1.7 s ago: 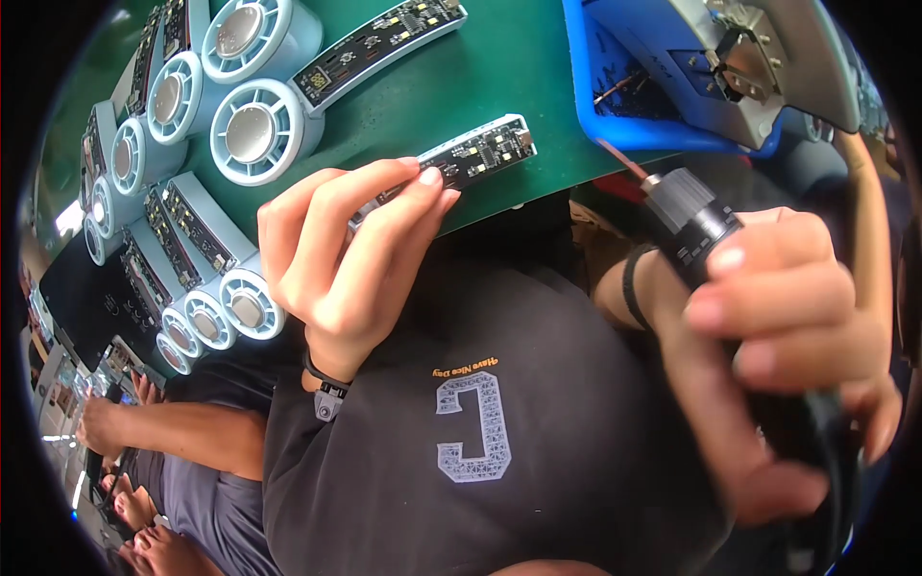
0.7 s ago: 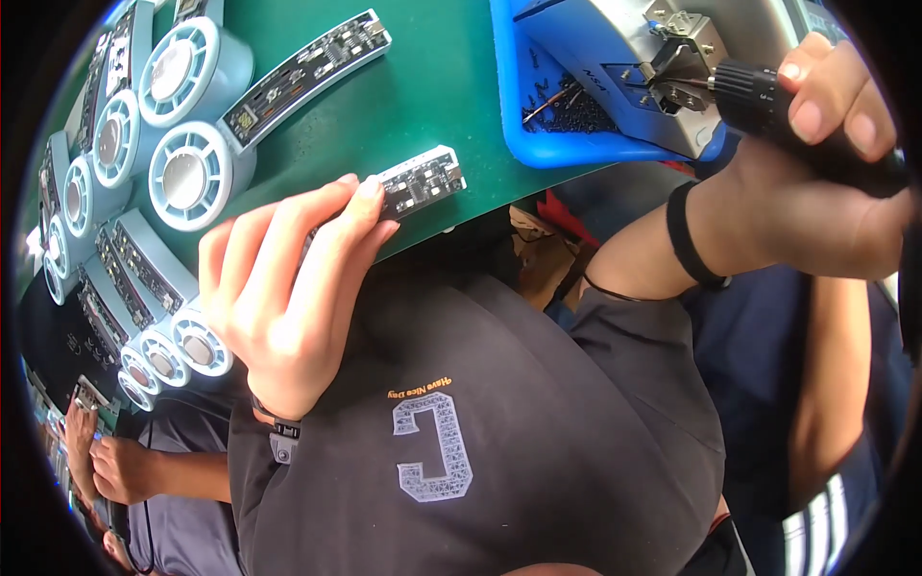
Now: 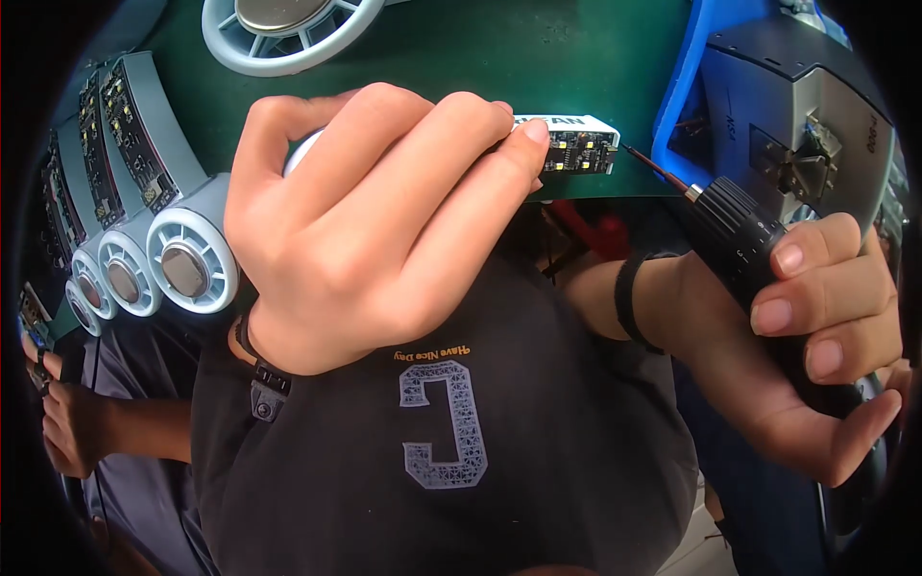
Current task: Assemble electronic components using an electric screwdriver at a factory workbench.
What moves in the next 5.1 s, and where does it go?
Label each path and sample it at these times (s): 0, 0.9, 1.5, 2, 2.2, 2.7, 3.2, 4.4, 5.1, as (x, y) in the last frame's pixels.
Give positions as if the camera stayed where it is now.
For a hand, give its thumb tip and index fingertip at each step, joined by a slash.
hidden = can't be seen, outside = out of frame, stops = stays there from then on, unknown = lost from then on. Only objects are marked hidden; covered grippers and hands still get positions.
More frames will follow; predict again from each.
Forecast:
black electric screwdriver: (785, 302) (785, 293) (873, 281) (782, 340) (776, 322) (761, 334) (816, 369) (779, 339) (771, 287)
light blue handheld fan with exposed circuit board: (468, 151) (478, 143) (483, 138) (472, 144) (472, 148) (469, 150) (484, 138) (499, 158) (509, 146)
left hand: (489, 158)/(516, 123) (495, 158)/(517, 122) (471, 162)/(504, 123) (488, 149)/(518, 118) (489, 153)/(518, 122) (487, 152)/(520, 120) (476, 161)/(505, 126) (498, 147)/(468, 52) (491, 140)/(497, 53)
right hand: (856, 443)/(879, 380) (866, 409)/(867, 347) unknown

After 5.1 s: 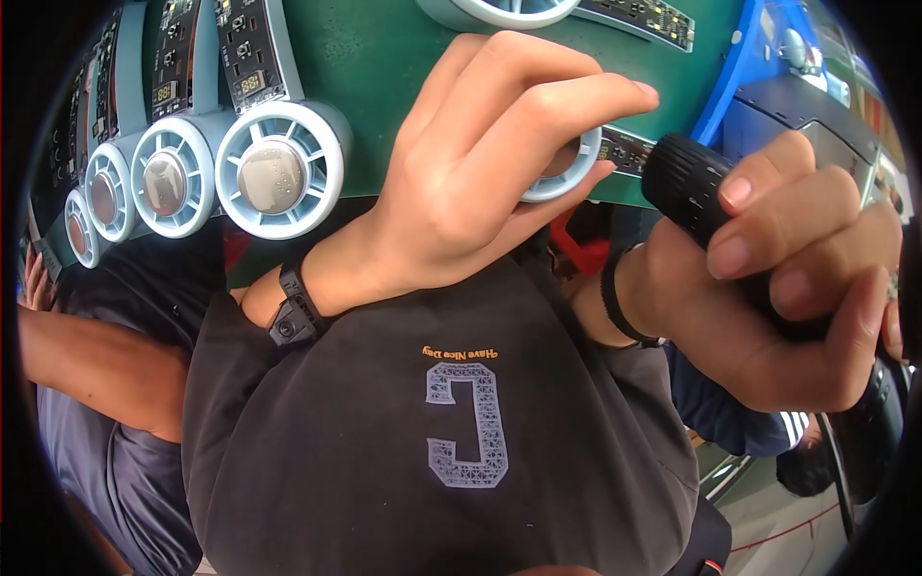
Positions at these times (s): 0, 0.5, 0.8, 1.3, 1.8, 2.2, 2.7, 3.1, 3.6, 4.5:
black electric screwdriver: (771, 274) (819, 382) (845, 287) (843, 327) (828, 304) (766, 342) (764, 331) (747, 322) (785, 397) (675, 146)
light blue handheld fan with exposed circuit board: (594, 150) (621, 157) (610, 154) (626, 154) (617, 151) (621, 161) (609, 154) (586, 156) (609, 178) (569, 72)
left hand: (564, 144)/(623, 80) (566, 162)/(627, 114) (561, 161)/(616, 109) (568, 161)/(632, 115) (566, 152)/(615, 88) (602, 173)/(671, 128) (594, 145)/(655, 109) (575, 144)/(633, 111) (538, 154)/(592, 130) (525, 75)/(543, 28)
right hand: (850, 348)/(822, 326) (851, 425)/(838, 404) (882, 304)/(863, 297) (878, 371)/(861, 358) (873, 357)/(857, 342) (832, 453)/(818, 433) (828, 434)/(822, 420) (826, 344)/(832, 341) (805, 340)/(856, 335) (609, 139)/(655, 127)

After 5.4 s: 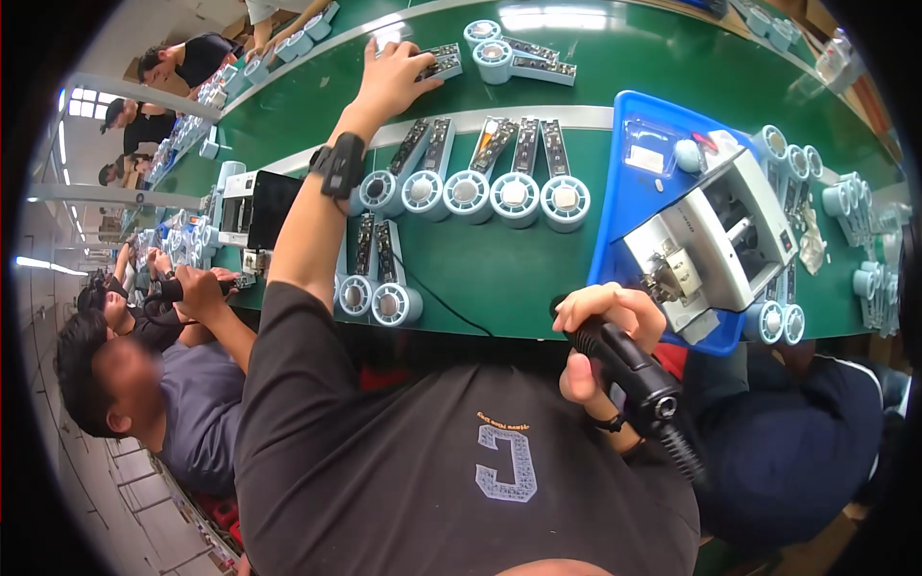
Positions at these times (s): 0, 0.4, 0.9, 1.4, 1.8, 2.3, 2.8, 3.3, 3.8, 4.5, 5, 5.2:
black electric screwdriver: (627, 367) (605, 329) (676, 351) (700, 404) (760, 340) (719, 320) (640, 329) (639, 317) (776, 353) (634, 356) stops
light blue handheld fan with exposed circuit board: (425, 68) (432, 86) hidden hidden hidden hidden hidden hidden hidden hidden hidden hidden
light blue handheld fan with exposed circuit board: (560, 176) (560, 176) (523, 266) (509, 289) (514, 289) (525, 292) stops
left hand: (433, 80)/(426, 60) (575, 230)/(592, 177) (522, 301)/(520, 289) (513, 304)/(519, 289) (524, 307)/(528, 288) (539, 304)/(546, 285) stops
right hand: (561, 329)/(612, 281) (549, 297)/(593, 278) (644, 330)/(691, 288) (733, 468)/(777, 369) (809, 369)/(820, 286) (796, 353)/(758, 250) (687, 384)/(676, 261) (675, 357)/(661, 257) (809, 443)/(831, 324) (661, 420)/(678, 297) (652, 423)/(669, 304) (643, 428)/(670, 304)

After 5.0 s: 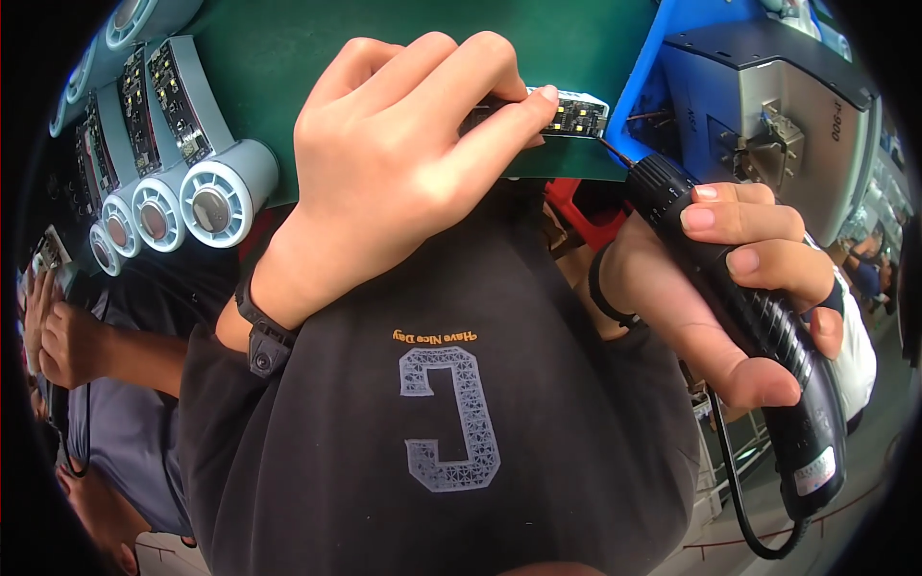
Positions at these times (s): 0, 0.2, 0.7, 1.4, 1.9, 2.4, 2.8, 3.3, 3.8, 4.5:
black electric screwdriver: (749, 310) (738, 305) (743, 316) (737, 318) (750, 300) (846, 271) (819, 354) (832, 275) (694, 338) (697, 324)
light blue handheld fan with exposed circuit board: (501, 115) (498, 111) (494, 116) (476, 119) (474, 115) (471, 110) (492, 119) (484, 119) (498, 119) (505, 121)
left hand: (508, 127)/(542, 96) (503, 127)/(540, 95) (510, 129)/(539, 97) (486, 132)/(458, 62) (487, 127)/(454, 61) (488, 125)/(447, 47) (508, 133)/(480, 58) (505, 129)/(476, 55) (515, 141)/(492, 61) (503, 138)/(499, 79)
right hand: (761, 445)/(848, 317) (748, 443)/(844, 311) (723, 469)/(854, 350) (726, 453)/(844, 351) (781, 431)/(856, 334) (884, 382)/(888, 244) (791, 497)/(855, 377) (884, 392)/(890, 247) (687, 550)/(831, 468) (665, 535)/(855, 432)

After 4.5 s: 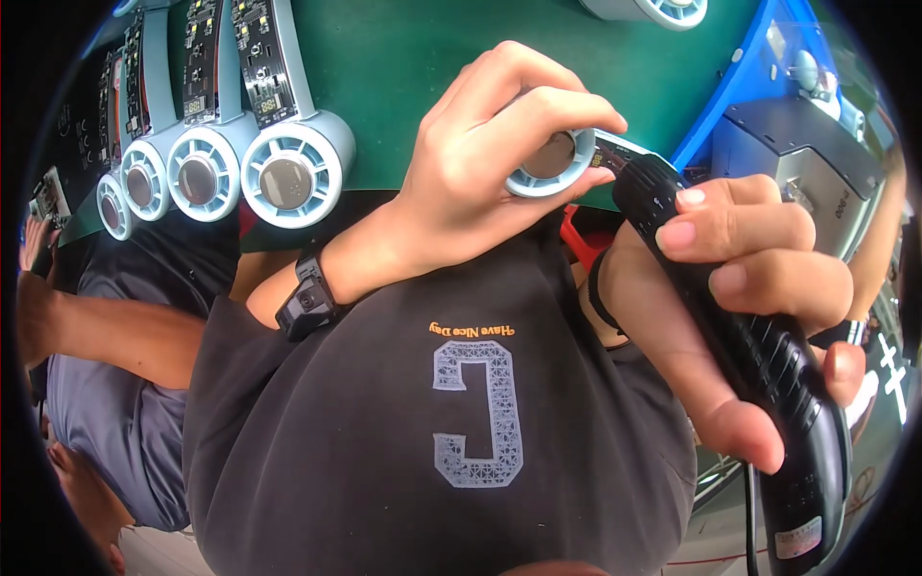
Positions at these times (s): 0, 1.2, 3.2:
black electric screwdriver: (749, 338) (705, 385) (735, 354)
right hand: (715, 500)/(848, 393) (698, 539)/(807, 473) (724, 461)/(809, 343)

